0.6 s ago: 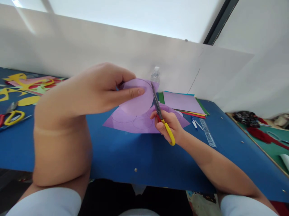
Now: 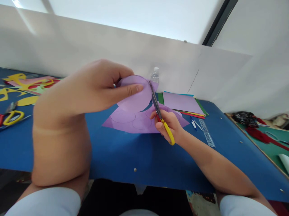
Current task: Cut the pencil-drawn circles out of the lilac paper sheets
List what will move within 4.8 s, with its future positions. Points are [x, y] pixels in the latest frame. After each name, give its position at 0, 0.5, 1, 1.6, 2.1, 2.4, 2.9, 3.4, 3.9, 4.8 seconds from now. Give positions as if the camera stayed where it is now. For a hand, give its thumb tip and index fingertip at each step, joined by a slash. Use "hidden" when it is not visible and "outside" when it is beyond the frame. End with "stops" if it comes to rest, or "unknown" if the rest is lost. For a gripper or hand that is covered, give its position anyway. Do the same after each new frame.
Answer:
lilac sheet with drawn circles: [141, 122] [141, 124] [141, 124] [139, 124] [139, 126] [139, 126] [140, 127] [139, 128] [138, 131] [137, 138]
lilac paper circle: [135, 95] [135, 99] [133, 97] [134, 101] [136, 101] [135, 100] [133, 98] [134, 101] [133, 101] [132, 99]
left hand: [144, 84]/[126, 95] [143, 91]/[123, 100] [144, 90]/[125, 98] [142, 93]/[122, 100] [144, 94]/[121, 101] [143, 93]/[121, 100] [143, 89]/[126, 97] [144, 93]/[120, 101] [145, 94]/[120, 100] [143, 92]/[120, 98]
right hand: [154, 125]/[151, 120] [152, 125]/[149, 119] [152, 125]/[151, 121] [150, 127]/[149, 119] [152, 125]/[150, 121] [152, 125]/[151, 122] [153, 124]/[152, 122] [150, 125]/[148, 121] [149, 125]/[151, 123] [152, 119]/[152, 120]

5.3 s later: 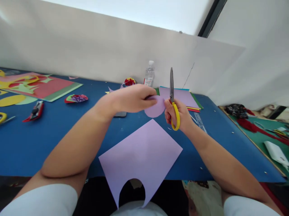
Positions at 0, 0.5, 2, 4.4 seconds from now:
yellow-handled scissors: [173, 103] hidden [177, 114] [181, 113]
lilac sheet with drawn circles: [140, 157] [140, 157] [146, 140] [154, 122]
lilac paper circle: [155, 107] [165, 116] [171, 110] hidden
left hand: [154, 102]/[147, 105] [163, 116]/[160, 116] [151, 190]/[172, 171] [154, 132]/[151, 130]

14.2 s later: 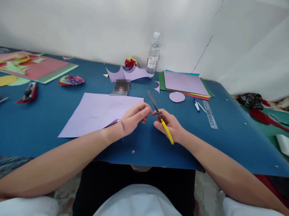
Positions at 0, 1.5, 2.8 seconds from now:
yellow-handled scissors: [162, 120] [163, 120] [185, 100]
lilac sheet with drawn circles: [100, 114] [88, 111] [148, 89]
left hand: [152, 107]/[150, 115] [131, 115]/[125, 101] [156, 121]/[150, 125]
right hand: [150, 123]/[151, 117] [150, 122]/[152, 116] [165, 105]/[173, 99]

